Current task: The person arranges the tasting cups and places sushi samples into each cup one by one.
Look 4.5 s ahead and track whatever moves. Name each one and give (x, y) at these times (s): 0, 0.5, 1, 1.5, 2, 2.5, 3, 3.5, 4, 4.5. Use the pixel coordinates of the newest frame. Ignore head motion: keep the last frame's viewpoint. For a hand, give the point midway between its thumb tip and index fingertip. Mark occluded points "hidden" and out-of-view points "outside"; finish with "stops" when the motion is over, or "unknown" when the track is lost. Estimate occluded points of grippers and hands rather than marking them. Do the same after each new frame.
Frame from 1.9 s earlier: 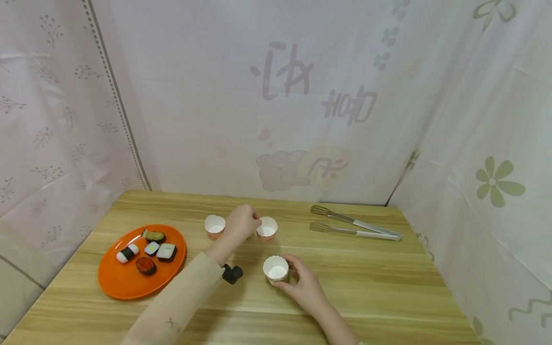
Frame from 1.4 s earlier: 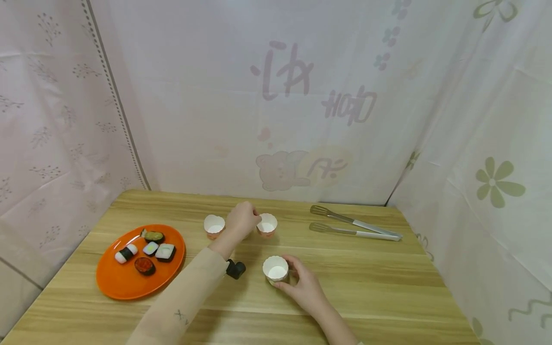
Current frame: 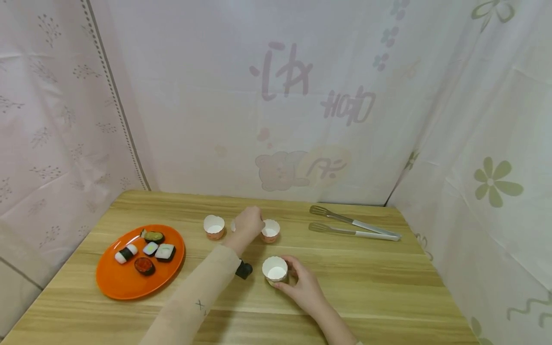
left hand: (269, 226) (270, 227) (270, 227) (272, 225) (279, 225) (286, 234) (285, 246) (281, 250) (279, 256) (279, 260)

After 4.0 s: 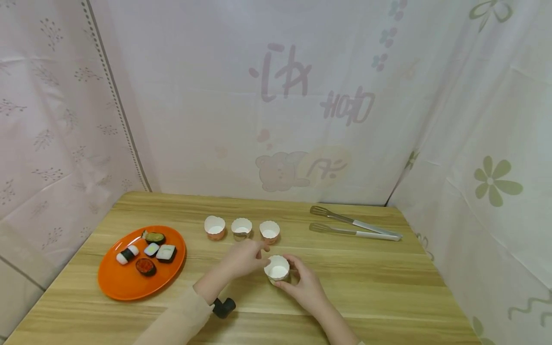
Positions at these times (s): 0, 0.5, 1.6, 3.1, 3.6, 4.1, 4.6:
white patterned paper cup: (277, 267) (277, 268) (277, 269) (260, 255) (245, 255) (229, 258) (218, 258)
left hand: (279, 256) (279, 261) (276, 262) (264, 247) (250, 246) (235, 249) (223, 251)

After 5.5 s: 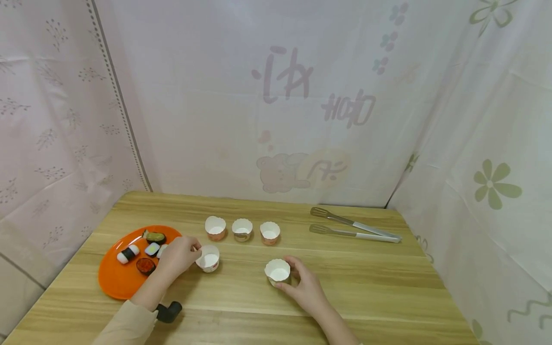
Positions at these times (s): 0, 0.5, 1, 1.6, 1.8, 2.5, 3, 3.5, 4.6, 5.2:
left hand: (211, 252) (211, 254) (210, 253) (210, 251) (211, 248) (224, 246) (234, 247) (242, 251) (263, 261) (276, 267)

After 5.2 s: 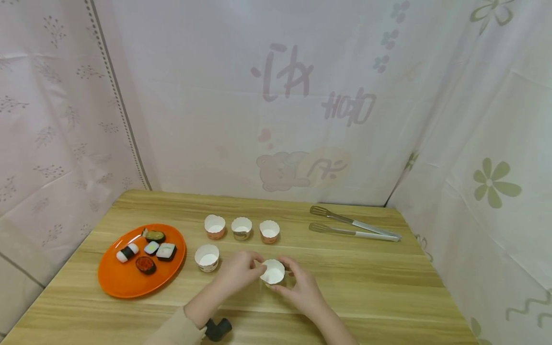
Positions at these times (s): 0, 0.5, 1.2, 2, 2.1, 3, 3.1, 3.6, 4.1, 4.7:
green paper cup: (273, 273) (272, 274) (270, 274) (263, 274) (261, 274) (248, 266) (247, 264) (242, 259) stops
left hand: (275, 265) (275, 267) (272, 270) (266, 267) (264, 266) (251, 258) (249, 257) (245, 252) stops
right hand: (284, 273) (283, 274) (282, 275) (283, 275) (283, 275) (303, 268) (307, 267) (330, 259) (351, 248) (370, 234)

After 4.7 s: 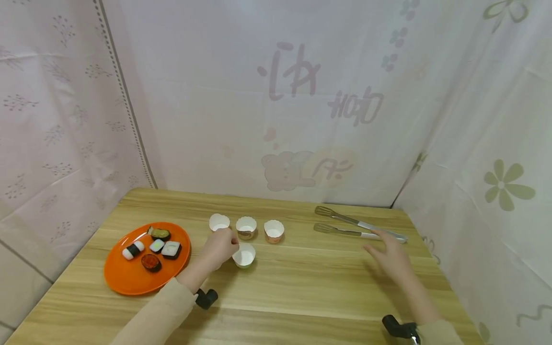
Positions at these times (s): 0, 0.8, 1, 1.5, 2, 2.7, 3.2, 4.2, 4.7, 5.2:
left hand: (247, 248) (246, 245) (247, 244) (245, 240) (228, 238) (185, 236) (152, 243) (115, 256) (107, 264) (110, 266)

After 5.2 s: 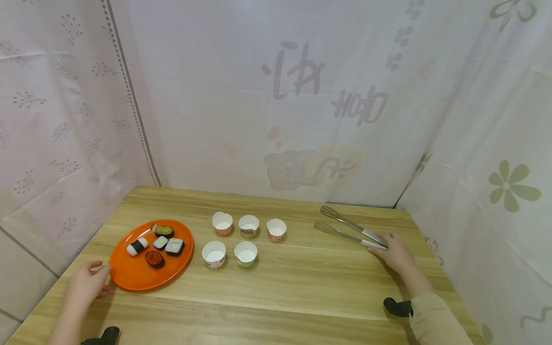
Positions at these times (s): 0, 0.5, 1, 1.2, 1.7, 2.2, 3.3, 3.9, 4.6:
metal tongs with white grips: (362, 236) (362, 238) (361, 240) (361, 239) (360, 238) (351, 232) (324, 224) (294, 228) (261, 237)
left hand: (115, 262) (121, 263) (122, 264) (122, 266) (131, 273) stops
right hand: (380, 240) (380, 244) (380, 247) (381, 247) (381, 247) (374, 240) (347, 232) (318, 236) (288, 243)

